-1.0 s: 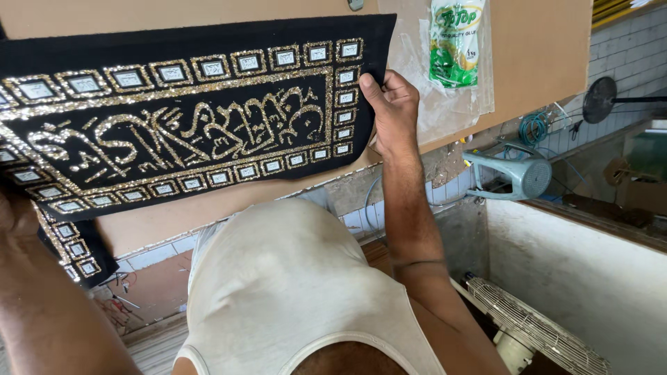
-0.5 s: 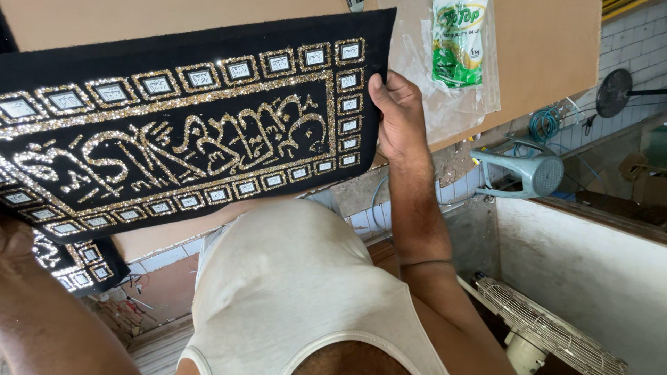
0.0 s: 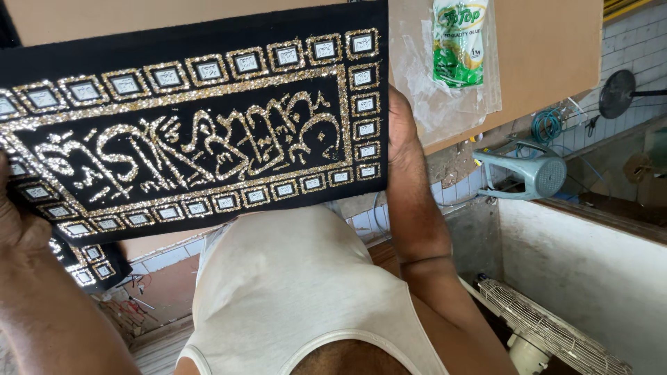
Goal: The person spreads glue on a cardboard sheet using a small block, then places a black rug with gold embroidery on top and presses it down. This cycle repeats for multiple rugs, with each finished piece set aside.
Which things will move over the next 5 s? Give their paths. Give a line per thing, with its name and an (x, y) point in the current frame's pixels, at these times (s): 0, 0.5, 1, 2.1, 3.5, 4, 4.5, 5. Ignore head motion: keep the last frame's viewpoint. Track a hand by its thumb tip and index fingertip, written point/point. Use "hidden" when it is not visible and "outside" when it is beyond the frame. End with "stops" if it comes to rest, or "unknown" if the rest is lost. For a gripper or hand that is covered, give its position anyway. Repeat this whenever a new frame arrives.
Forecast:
black rug with gold embroidery: (193, 141) (189, 65) (196, 38) (185, 56) (184, 135) (203, 126) (237, 113) (244, 70)
left hand: (10, 152)/(28, 145) outside outside outside outside outside outside outside/(6, 157)
right hand: (376, 82)/(356, 81) (444, 97)/(381, 83) (336, 92)/(336, 75) (401, 64)/(385, 64) (390, 94)/(366, 89) (413, 103)/(394, 93) (407, 89)/(401, 88) (431, 92)/(423, 90)

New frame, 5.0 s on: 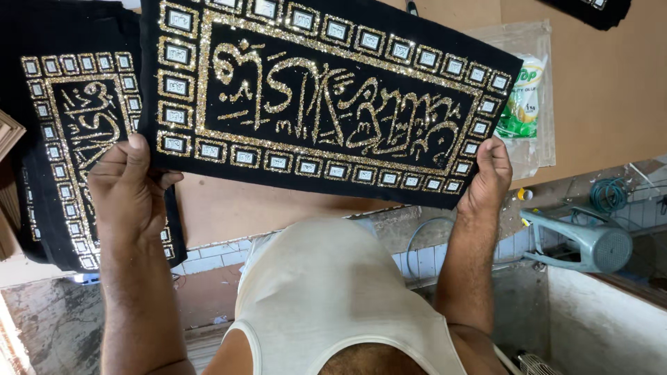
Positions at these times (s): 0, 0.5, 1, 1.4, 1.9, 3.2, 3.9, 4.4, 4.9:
black rug with gold embroidery: (333, 104) (300, 129) (294, 140) (293, 139) (294, 138) (288, 133) outside outside outside
left hand: (135, 137)/(154, 147) (165, 160)/(146, 152) (296, 162)/(273, 123) (243, 154)/(204, 120) (242, 137)/(210, 103) (292, 188)/(245, 164) (301, 204)/(254, 162) (306, 200)/(259, 152) unknown
right hand: (489, 141)/(482, 139) (421, 144)/(440, 134) (301, 164)/(326, 120) (345, 150)/(386, 118) (368, 122)/(405, 90) (274, 86)/(290, 84) outside (285, 41)/(285, 43) (455, 362)/(433, 310)

